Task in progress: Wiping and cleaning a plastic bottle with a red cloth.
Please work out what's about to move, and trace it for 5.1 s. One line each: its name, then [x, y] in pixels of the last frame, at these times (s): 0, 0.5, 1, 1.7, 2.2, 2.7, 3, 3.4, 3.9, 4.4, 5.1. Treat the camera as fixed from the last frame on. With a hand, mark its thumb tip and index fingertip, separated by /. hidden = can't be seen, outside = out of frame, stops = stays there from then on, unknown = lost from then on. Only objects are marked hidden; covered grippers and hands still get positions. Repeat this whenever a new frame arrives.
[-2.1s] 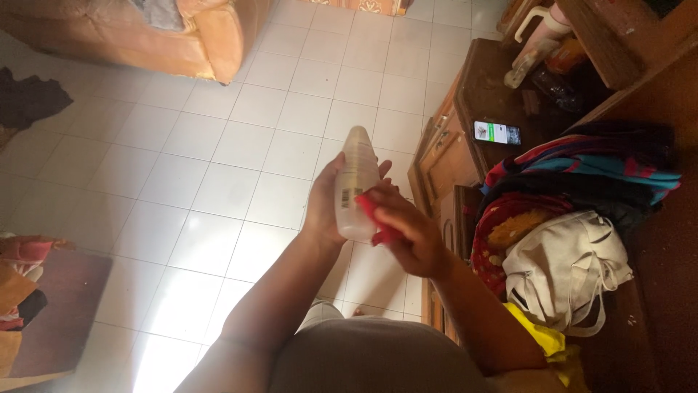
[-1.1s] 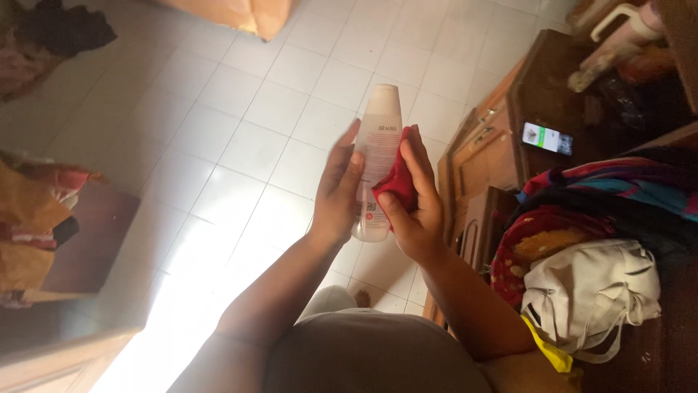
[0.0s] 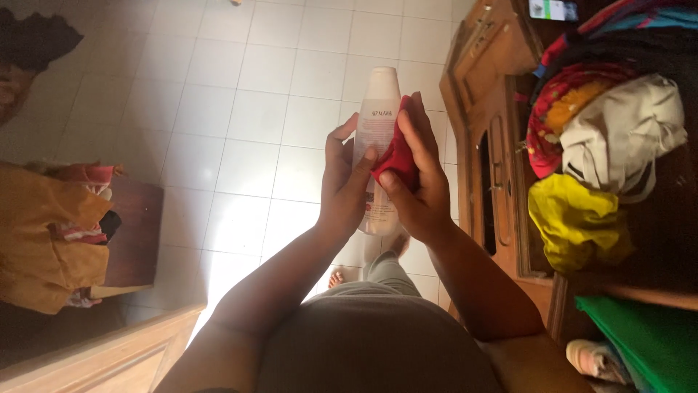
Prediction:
translucent white plastic bottle: [378, 151] [458, 176] [515, 202] [523, 202] [497, 112] [506, 10] [552, 34] [591, 11] [595, 4] outside outside
red cloth: [397, 156] [491, 186] [557, 216] [540, 191] [534, 108] [520, 45] [552, 32] outside outside outside outside
left hand: [372, 151]/[360, 118] [453, 177]/[442, 135] [512, 205]/[497, 161] [515, 200]/[501, 165] [487, 97]/[519, 106] [484, 0]/[524, 7] [540, 11]/[580, 31] outside/[615, 21] outside outside outside
right hand: [384, 173]/[405, 113] [478, 199]/[511, 134] [533, 230]/[576, 173] [518, 216]/[547, 166] [538, 122]/[581, 61] [497, 67]/[544, 14] [535, 50]/outside [568, 25]/outside outside outside outside

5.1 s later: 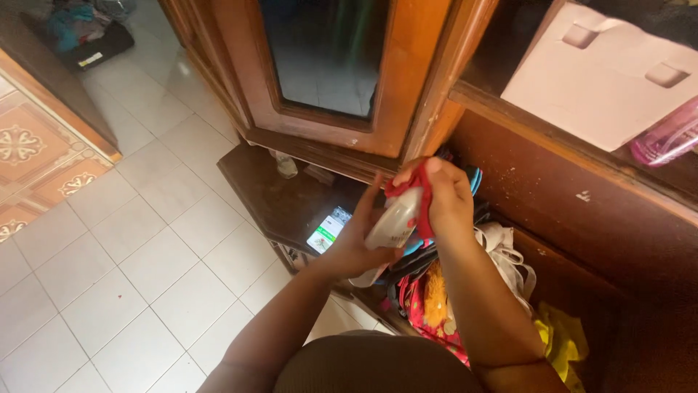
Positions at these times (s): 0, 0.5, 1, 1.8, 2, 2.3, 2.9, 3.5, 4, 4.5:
translucent white plastic bottle: [390, 227] [378, 207] [381, 203] [361, 177] [362, 192] [347, 187] [374, 217] [367, 219] [382, 230] [385, 224]
red cloth: [416, 191] [401, 229] [406, 239] [382, 233] [379, 233] [371, 230] [371, 212] [361, 212] [398, 180] [406, 179]
left hand: [397, 258]/[374, 176] [383, 220]/[364, 154] [382, 210]/[376, 172] [371, 193]/[348, 144] [378, 206]/[358, 167] [337, 183]/[332, 150] [339, 184]/[377, 173] [312, 188]/[368, 173] [331, 200]/[393, 195] [373, 207]/[380, 177]
right hand: [427, 162]/[403, 182] [425, 199]/[389, 196] [425, 203]/[388, 197] [379, 209]/[371, 199] [375, 212]/[367, 205] [401, 219]/[400, 175] [369, 234]/[346, 201] [355, 227]/[355, 182] [377, 200]/[396, 149] [392, 198]/[425, 139]

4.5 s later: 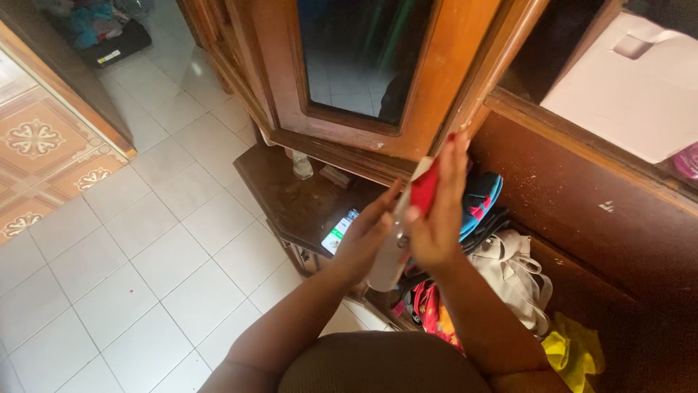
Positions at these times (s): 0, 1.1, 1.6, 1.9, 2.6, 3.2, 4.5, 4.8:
translucent white plastic bottle: [399, 229] [389, 226] [391, 209] [384, 216] [376, 213] [375, 199] [402, 201] [375, 199]
red cloth: [425, 186] [391, 206] [385, 230] [385, 212] [369, 222] [368, 217] [430, 187] [382, 218]
left hand: [388, 212]/[395, 182] [372, 196]/[393, 172] [367, 196]/[389, 183] [367, 192]/[386, 181] [349, 196]/[374, 168] [352, 189]/[366, 163] [395, 221]/[383, 187] [347, 217]/[371, 171]
right hand: [411, 204]/[445, 146] [371, 238]/[370, 181] [370, 275]/[355, 225] [366, 253]/[354, 206] [356, 264]/[353, 195] [350, 247]/[365, 170] [411, 181]/[417, 156] [367, 237]/[391, 177]

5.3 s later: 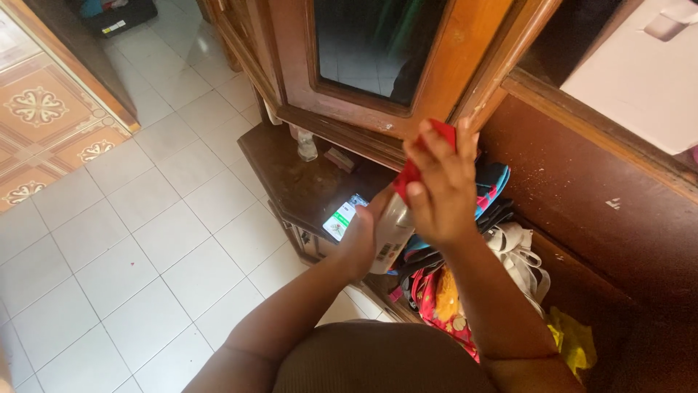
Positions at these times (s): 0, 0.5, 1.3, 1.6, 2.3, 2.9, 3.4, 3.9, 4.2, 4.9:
translucent white plastic bottle: [401, 213] [397, 201] [390, 187] [386, 183] [382, 164] [379, 207] [406, 203] [470, 244] [490, 274] [523, 302]
red cloth: [423, 158] [397, 195] [398, 198] [376, 204] [411, 211] [420, 207] [443, 230] [504, 252] [519, 295] [561, 321]
left hand: [357, 205]/[405, 181] [334, 203]/[392, 171] [347, 185]/[387, 168] [323, 182]/[383, 163] [407, 200]/[385, 147] [407, 217]/[397, 189] [437, 213]/[410, 180] [466, 235]/[470, 204] [483, 262]/[486, 230] [529, 303]/[521, 257]
right hand: [416, 178]/[410, 144] [384, 224]/[382, 197] [393, 219]/[399, 174] [371, 232]/[366, 188] [434, 184]/[397, 168] [411, 199]/[404, 193] [442, 217]/[436, 203] [484, 278]/[517, 225] [499, 319]/[531, 258] [531, 346]/[571, 285]

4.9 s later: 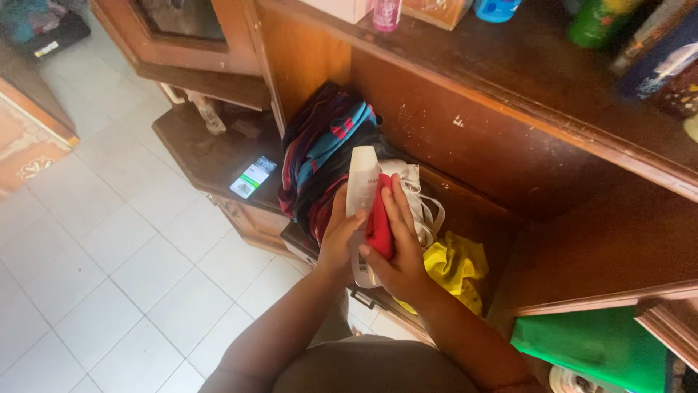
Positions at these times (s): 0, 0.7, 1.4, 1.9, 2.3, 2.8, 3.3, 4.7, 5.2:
translucent white plastic bottle: [363, 215] [381, 214] [393, 200] [392, 175] [378, 159] [403, 164] [446, 217] [455, 241] [466, 208]
red cloth: [382, 221] [402, 212] [419, 199] [414, 166] [387, 151] [405, 175] [458, 220] [485, 211] [457, 223]
left hand: [360, 212]/[364, 180] [367, 205]/[385, 172] [371, 187]/[397, 160] [380, 169]/[394, 142] [355, 144]/[396, 132] [370, 149]/[426, 147] [411, 202]/[463, 190] [442, 223]/[471, 217] [436, 184]/[480, 183]
right hand: [361, 246]/[386, 189] [384, 245]/[410, 180] [403, 235]/[431, 171] [393, 194]/[431, 138] [358, 179]/[401, 124] [366, 207]/[418, 160] [421, 244]/[487, 204] [466, 251]/[512, 189] [424, 267]/[471, 200]

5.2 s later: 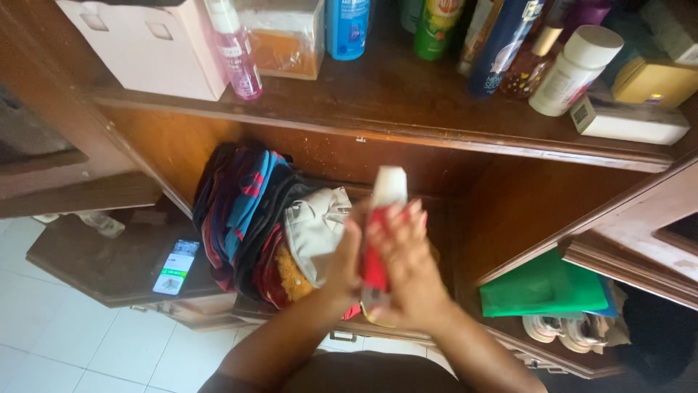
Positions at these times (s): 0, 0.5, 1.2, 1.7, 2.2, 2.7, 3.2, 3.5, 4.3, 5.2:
translucent white plastic bottle: [381, 235] [351, 195] [360, 231] [335, 224] [378, 276] [394, 257] [373, 239] [368, 254] [370, 235] [375, 256]
red cloth: [378, 251] [360, 260] [359, 246] [334, 271] [414, 217] [435, 223] [379, 254] [384, 234] [379, 236] [402, 219]
left hand: [344, 225]/[384, 205] [314, 186]/[344, 156] [326, 216]/[357, 192] [304, 217]/[332, 198] [373, 250]/[374, 241] [398, 298]/[387, 230] [351, 265]/[382, 209] [332, 256]/[379, 221] [350, 256]/[378, 209] [321, 277]/[377, 241]
right hand: [366, 307]/[382, 224] [347, 337]/[343, 252] [339, 313]/[351, 230] [319, 327]/[331, 249] [383, 236]/[397, 196] [405, 235]/[434, 194] [353, 280]/[380, 237] [363, 270]/[395, 212] [352, 289]/[383, 218] [391, 282]/[416, 196]

